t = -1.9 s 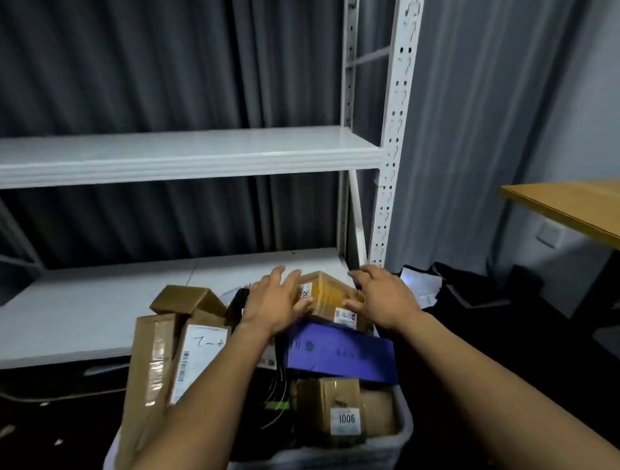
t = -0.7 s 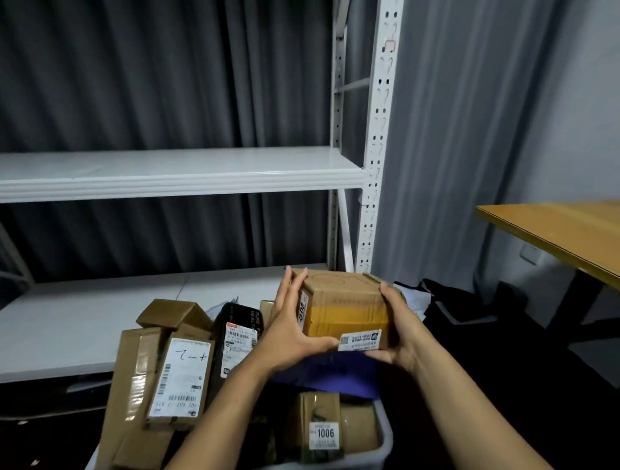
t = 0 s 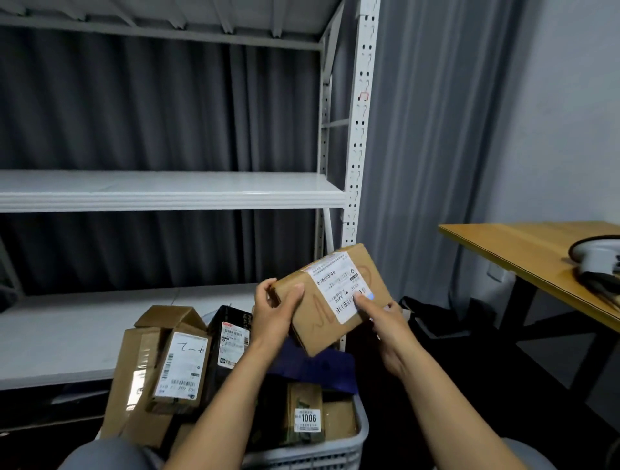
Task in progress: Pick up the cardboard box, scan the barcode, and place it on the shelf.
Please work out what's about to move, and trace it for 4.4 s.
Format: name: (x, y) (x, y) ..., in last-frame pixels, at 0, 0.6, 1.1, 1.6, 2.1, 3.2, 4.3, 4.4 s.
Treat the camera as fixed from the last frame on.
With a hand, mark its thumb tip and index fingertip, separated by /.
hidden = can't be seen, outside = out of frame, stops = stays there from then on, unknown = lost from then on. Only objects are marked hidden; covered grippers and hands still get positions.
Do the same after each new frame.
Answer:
cardboard box with yellow tape: (331, 298) (394, 292) (471, 253) (466, 250) (373, 266) (238, 316) (277, 182) (279, 170)
handheld barcode scanner: (598, 262) (598, 262) (598, 262) (593, 251) (451, 239) (327, 288) (330, 191) (329, 177)
left hand: (306, 283)/(283, 278) (376, 298)/(358, 260) (463, 251)/(437, 222) (462, 247)/(436, 223) (368, 264)/(341, 242) (235, 307)/(225, 282) (262, 172)/(267, 175) (266, 161)/(270, 164)
right hand: (350, 291)/(366, 294) (412, 278)/(398, 270) (548, 252)/(556, 248) (569, 260)/(595, 255) (444, 252)/(448, 248) (327, 306)/(339, 304) (316, 192)/(314, 197) (316, 179)/(314, 182)

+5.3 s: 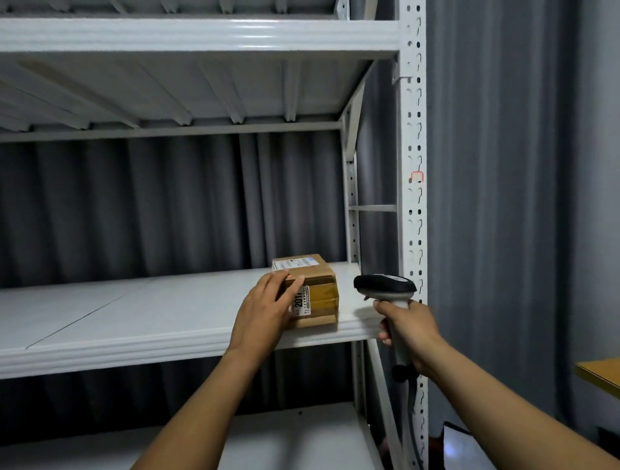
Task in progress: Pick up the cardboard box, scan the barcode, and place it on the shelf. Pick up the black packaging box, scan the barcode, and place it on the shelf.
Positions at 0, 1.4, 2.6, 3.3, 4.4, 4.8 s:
cardboard box with yellow tape: (306, 290) (315, 275) stops
handheld barcode scanner: (387, 294) outside outside outside outside outside
left hand: (286, 323)/(295, 280) outside outside outside outside outside
right hand: (375, 305)/(378, 310) outside outside outside outside outside

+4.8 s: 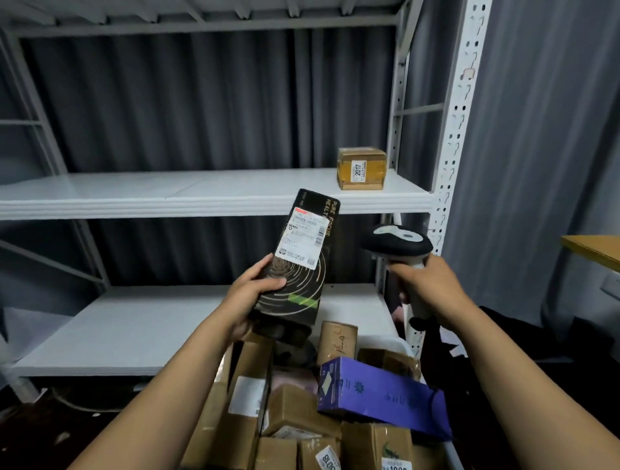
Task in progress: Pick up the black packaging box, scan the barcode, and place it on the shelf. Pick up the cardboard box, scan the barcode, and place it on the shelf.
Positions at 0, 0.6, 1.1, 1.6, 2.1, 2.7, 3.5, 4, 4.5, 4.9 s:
handheld barcode scanner: (398, 249) (389, 179) (395, 159) (378, 150) (386, 159) (404, 284) outside outside outside (383, 467)
black packaging box: (296, 266) (324, 187) (327, 179) (329, 173) stops
small cardboard box with large white label: (255, 406) (255, 406) (255, 406) (255, 406) (255, 406) (255, 406) (255, 406) outside outside outside
left hand: (285, 285)/(280, 256) (316, 167)/(317, 172) (342, 178)/(336, 156) (340, 170)/(339, 153) (343, 174)/(342, 152) (334, 293)/(336, 267) outside outside outside outside
right hand: (388, 265)/(396, 273) (379, 190)/(383, 195) (385, 167)/(389, 171) (372, 157)/(372, 161) (378, 167)/(380, 170) (402, 304)/(407, 301) outside outside outside outside/(367, 467)

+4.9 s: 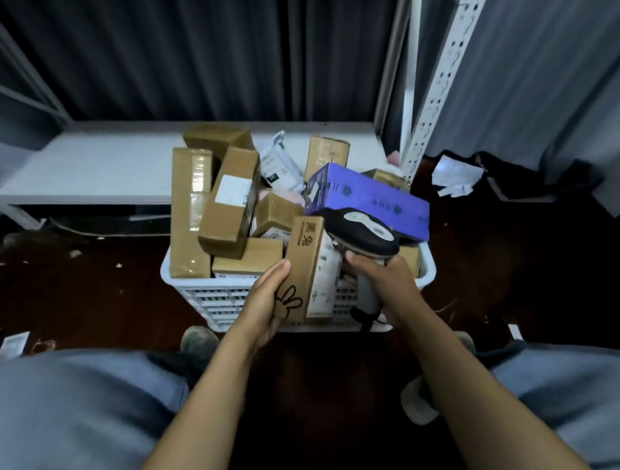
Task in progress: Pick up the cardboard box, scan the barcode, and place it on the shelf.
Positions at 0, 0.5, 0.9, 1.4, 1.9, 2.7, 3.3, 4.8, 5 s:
handheld barcode scanner: (362, 242) (376, 130) (415, 70) outside outside outside outside (304, 97) (298, 119)
small cardboard box with large white label: (310, 271) (335, 153) (324, 108) (315, 44) (315, 29) outside outside outside outside
left hand: (295, 262)/(297, 259) (342, 151)/(321, 153) (301, 104)/(297, 89) (285, 40)/(281, 27) (283, 20)/(283, 7) outside outside (253, 182)/(231, 161) (263, 212)/(228, 180)
right hand: (342, 255)/(347, 244) (355, 138)/(363, 130) (400, 99)/(408, 101) (480, 11)/(499, 4) outside outside outside (302, 116)/(309, 114) (294, 136)/(303, 132)

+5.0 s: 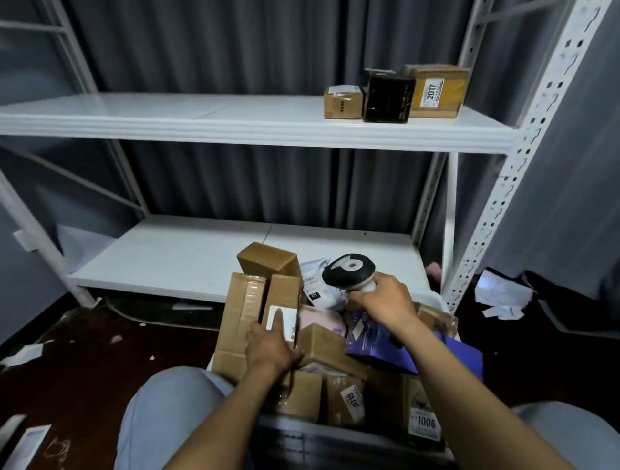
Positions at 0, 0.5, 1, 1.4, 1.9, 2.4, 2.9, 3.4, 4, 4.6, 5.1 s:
handheld barcode scanner: (351, 274) (366, 270) (394, 270) (416, 258) (434, 247) (435, 209) (424, 113) (410, 93) (395, 83) (389, 137) (325, 240)
narrow cardboard box with wraparound label: (280, 325) (315, 286) (340, 261) (326, 248) (331, 253) (313, 201) (289, 103) (309, 83) (314, 83) (309, 93) (309, 93)
left hand: (306, 348)/(276, 308) (313, 298)/(295, 293) (339, 301)/(319, 265) (302, 274)/(294, 249) (304, 278)/(296, 251) (288, 226)/(276, 213) (301, 130)/(263, 107) (323, 96)/(298, 85) (329, 90)/(309, 78) (311, 143)/(301, 123) (265, 279)/(252, 264)
right hand: (347, 292)/(354, 284) (352, 288)/(355, 283) (380, 290)/(383, 286) (407, 279)/(419, 274) (425, 268)/(441, 273) (420, 232)/(432, 239) (407, 131)/(414, 138) (399, 107)/(408, 114) (387, 95)/(393, 101) (380, 154)/(388, 158) (320, 258)/(329, 253)

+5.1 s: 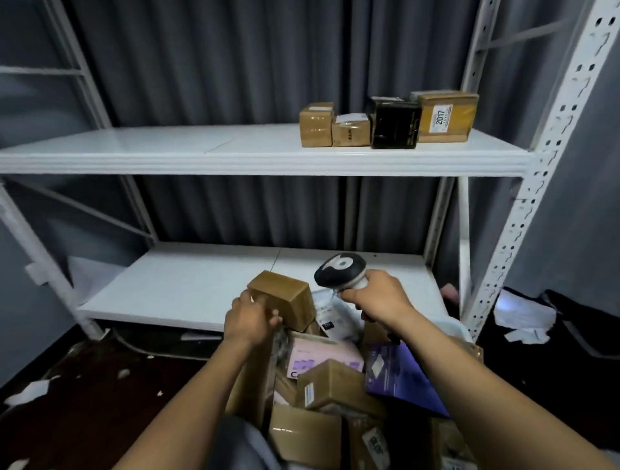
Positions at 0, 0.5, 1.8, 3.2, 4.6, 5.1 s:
handheld barcode scanner: (342, 273) (339, 291) (427, 261) (397, 197) (349, 112) (341, 111)
long taped cardboard box: (254, 378) (253, 359) (371, 301) (317, 237) (268, 82) (271, 94)
left hand: (279, 313)/(265, 297) (281, 329)/(254, 296) (359, 305)/(316, 255) (299, 224)/(271, 209) (282, 105)/(270, 95) (266, 135)/(260, 109)
right hand: (338, 293)/(346, 287) (335, 307)/(343, 301) (407, 271)/(410, 273) (384, 217)/(391, 225) (345, 128)/(350, 129) (337, 127)/(342, 129)

